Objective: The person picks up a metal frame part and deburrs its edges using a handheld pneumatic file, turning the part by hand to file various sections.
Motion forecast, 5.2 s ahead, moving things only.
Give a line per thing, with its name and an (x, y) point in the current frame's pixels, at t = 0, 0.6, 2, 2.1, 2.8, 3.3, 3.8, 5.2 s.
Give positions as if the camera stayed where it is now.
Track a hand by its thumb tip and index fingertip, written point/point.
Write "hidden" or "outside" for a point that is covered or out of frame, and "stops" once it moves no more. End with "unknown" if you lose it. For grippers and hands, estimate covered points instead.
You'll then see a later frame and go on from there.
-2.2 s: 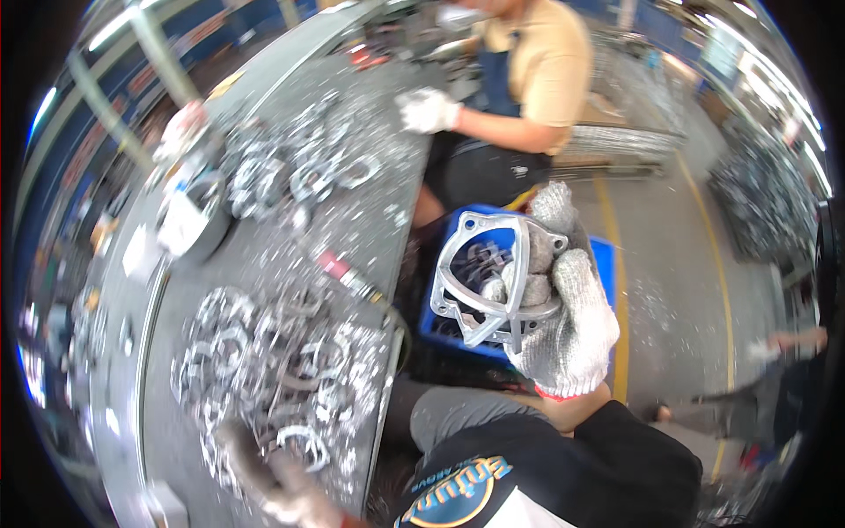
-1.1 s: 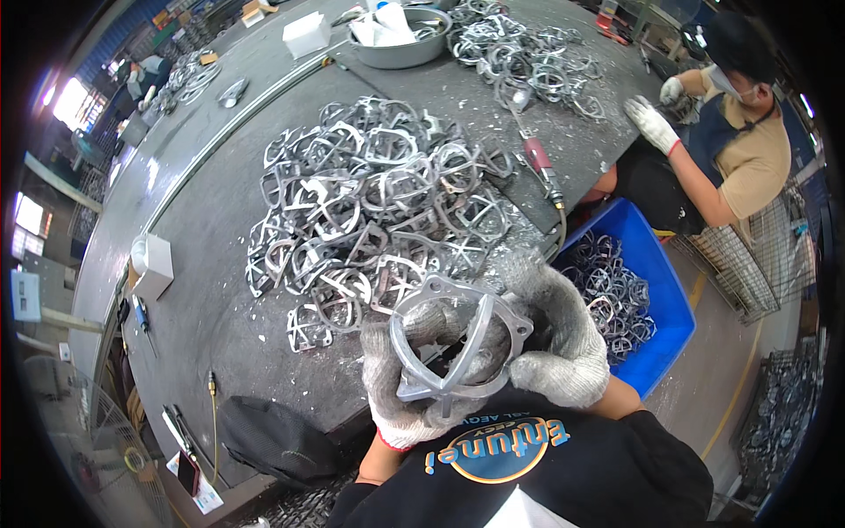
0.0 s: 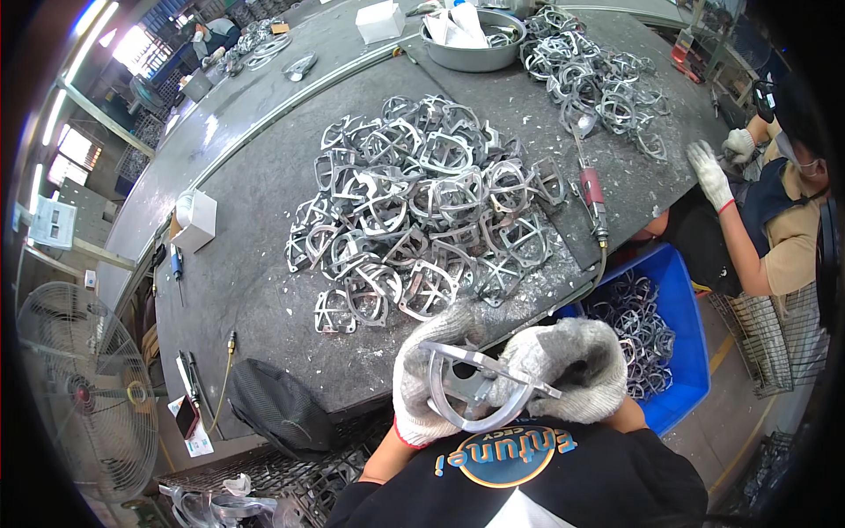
cast metal frame part: (486, 385) (488, 385) (513, 363) (514, 364) (522, 368) (507, 363) (491, 363) (492, 344)
left hand: (490, 401)/(438, 322) (467, 368)/(455, 320) (496, 413)/(502, 353) (498, 413)/(503, 353) (510, 421)/(517, 373) (495, 421)/(492, 345) (488, 417)/(464, 333) (485, 400)/(431, 323)
right hand: (521, 420)/(528, 359) (519, 397)/(521, 383) (526, 371)/(531, 300) (526, 371)/(533, 299) (528, 377)/(538, 305) (519, 394)/(525, 323) (511, 408)/(504, 340) (508, 423)/(496, 311)

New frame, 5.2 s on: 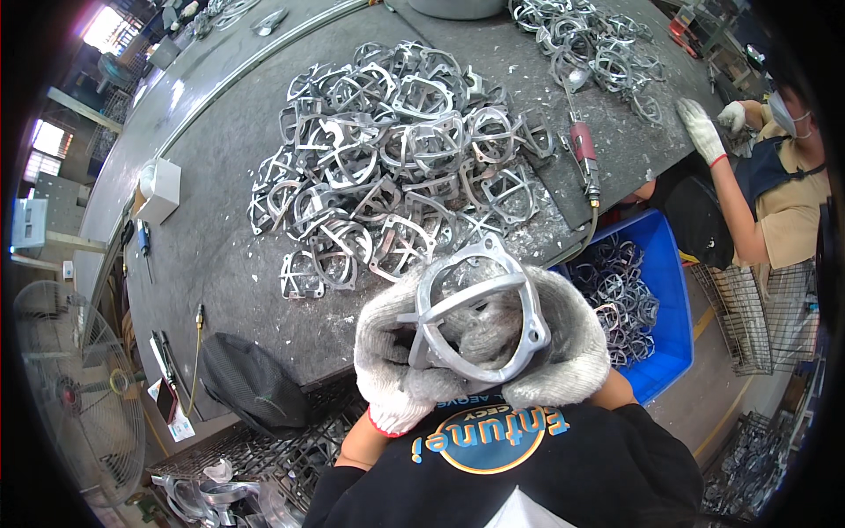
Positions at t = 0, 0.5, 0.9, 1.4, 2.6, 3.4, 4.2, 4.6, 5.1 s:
cast metal frame part: (477, 312) (484, 330) (485, 335) (497, 314) hidden hidden hidden hidden hidden
cast metal frame part: (302, 275) (302, 275) (302, 275) (302, 275) hidden (323, 263) (367, 309) (363, 315) (402, 352)
red pneumatic file: (582, 145) (582, 145) (582, 145) (582, 145) (582, 145) (595, 138) (657, 212) (720, 258) (596, 266)
left hand: (470, 375)/(406, 286) (436, 379)/(424, 282) (477, 389)/(427, 281) (467, 370)/(420, 293) (330, 280)/(309, 246) (331, 281)/(281, 261) (368, 342)/(329, 316) (372, 349)/(340, 325) (415, 399)/(370, 372)
right hand: (497, 405)/(482, 274) (486, 421)/(449, 318) (491, 409)/(450, 313) (506, 396)/(502, 258) (679, 310)/(690, 302) (590, 158)/(607, 133) (664, 221)/(654, 190) (740, 268)/(723, 208) (598, 279)/(621, 217)

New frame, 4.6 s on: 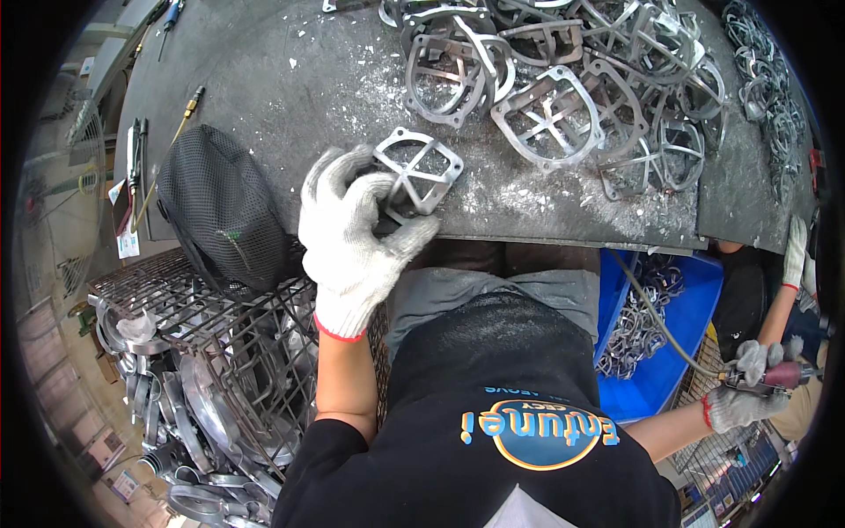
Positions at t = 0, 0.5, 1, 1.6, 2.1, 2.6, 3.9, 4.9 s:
cast metal frame part: (416, 173) (452, 246) (428, 257) (456, 281) (466, 294) (465, 278) (471, 263) (428, 260)
red pneumatic file: (782, 376) (727, 300) (632, 292) (610, 295) (608, 297) (605, 294) (674, 237) (671, 238)
left hand: (412, 223)/(390, 171) (464, 334)/(419, 265) (437, 342)/(401, 270) (442, 361)/(414, 284) (446, 362)/(419, 294) (452, 351)/(432, 290) (476, 341)/(437, 222) (391, 243)/(403, 155)
right hand: (778, 395)/(793, 334) (699, 304)/(741, 264) (590, 332)/(642, 260) (571, 335)/(620, 267) (570, 333)/(620, 265) (566, 332)/(614, 266) (638, 257)/(690, 230) (633, 260)/(685, 233)

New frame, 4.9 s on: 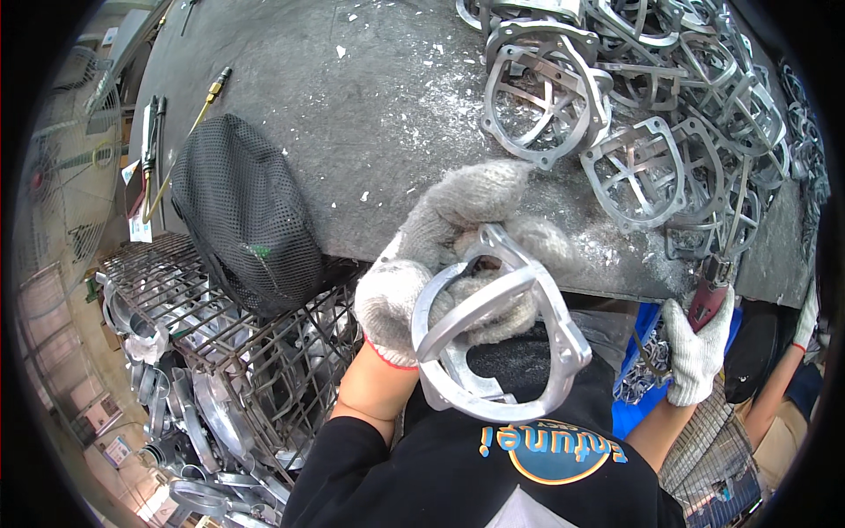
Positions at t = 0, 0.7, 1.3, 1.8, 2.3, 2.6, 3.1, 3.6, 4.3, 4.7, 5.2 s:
cast metal frame part: (499, 325) (498, 328) (468, 257) (481, 281) (507, 239) (504, 214) (510, 212) (537, 243) (534, 252) (533, 257) (523, 264)
red pneumatic file: (709, 293) (705, 296) (636, 374) (579, 365) (593, 335) (602, 330) (606, 325) (613, 339) (635, 299) (664, 290) (615, 341)
left hand: (464, 308)/(473, 187) (361, 267)/(401, 208) (410, 326)/(375, 178) (451, 331)/(441, 243) (489, 192)/(513, 169) (472, 154)/(498, 119) (491, 219)/(481, 164) (530, 218)/(540, 183) (548, 178)/(569, 151) (488, 247)/(517, 228) (451, 244)/(479, 233)
right hand: (668, 304)/(718, 282) (665, 303)/(717, 279) (593, 412)/(633, 335) (561, 399)/(570, 335) (580, 360)/(599, 307) (588, 356)/(610, 303) (588, 356)/(612, 302) (594, 369)/(620, 310) (644, 331)/(655, 264) (662, 320)/(678, 251) (600, 379)/(622, 311)

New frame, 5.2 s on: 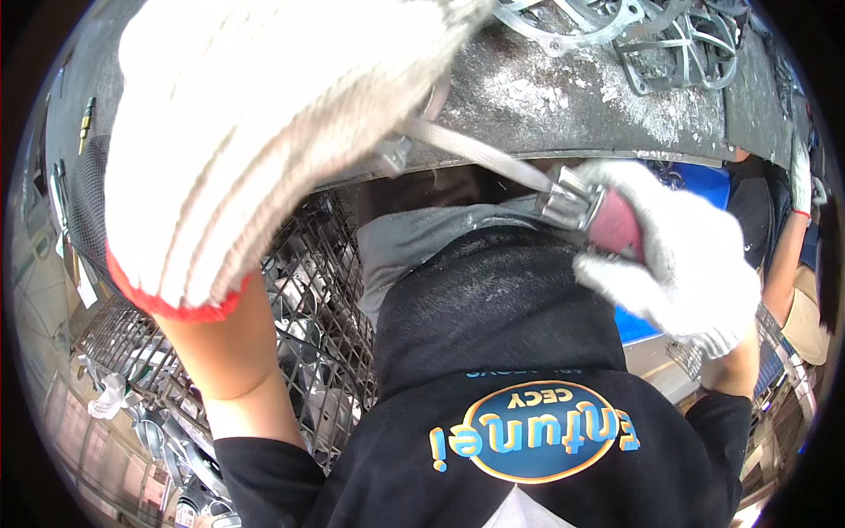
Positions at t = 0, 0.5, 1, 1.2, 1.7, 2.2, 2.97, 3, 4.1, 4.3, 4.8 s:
cast metal frame part: (416, 119) (335, 119) (311, 138) (313, 159) (332, 178) (345, 137) (386, 76) (387, 75) (364, 155) (368, 120) (398, 79)
red pneumatic file: (601, 216) (637, 227) (600, 247) (565, 245) (527, 229) (538, 220) (573, 177) (574, 169) (576, 206) (573, 192) (607, 101)
left hand: (316, 132)/(336, 99) (334, 164)/(255, 87) (357, 182)/(293, 147) (356, 204)/(286, 162) (333, 207)/(302, 154) (337, 168)/(304, 119) (338, 99)/(387, 12) (338, 98)/(387, 11) (379, 237)/(343, 62) (364, 131)/(344, 28) (395, 36)/(423, 6)
right hand: (595, 270)/(598, 176) (603, 285)/(629, 179) (582, 299)/(582, 203) (551, 299)/(540, 185) (515, 279)/(500, 189) (525, 280)/(518, 187) (588, 214)/(576, 128) (588, 216)/(575, 131) (566, 264)/(566, 182) (568, 254)/(562, 161) (640, 155)/(605, 45)

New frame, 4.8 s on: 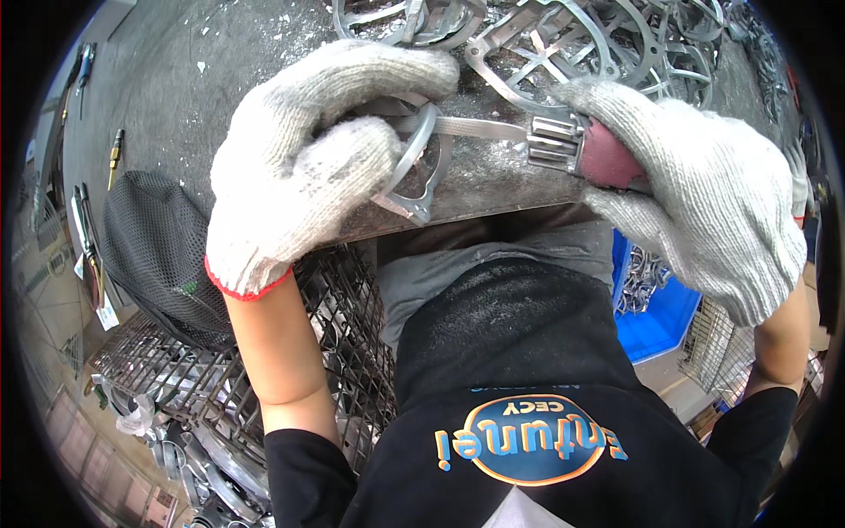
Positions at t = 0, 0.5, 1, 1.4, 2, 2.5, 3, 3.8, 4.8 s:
cast metal frame part: (409, 156) (388, 206) (381, 179) (389, 165) (427, 192) (431, 203) (439, 145) (440, 161) (395, 159)
red pneumatic file: (591, 152) (575, 241) (606, 286) (614, 266) (579, 289) (581, 242) (573, 265) (568, 278) (611, 245)
left hand: (410, 137)/(424, 78) (364, 225)/(381, 126) (353, 249)/(295, 176) (386, 190)/(358, 128) (409, 245)/(403, 188) (415, 229)/(416, 158) (437, 249)/(450, 128) (432, 236)/(445, 144) (385, 159)/(416, 75)
right hand: (624, 196)/(588, 101) (579, 292)/(562, 209) (591, 345)/(583, 254) (603, 332)/(596, 231) (573, 345)/(557, 255) (574, 297)/(575, 224) (561, 305)/(565, 234) (559, 310)/(561, 246) (599, 279)/(597, 197)

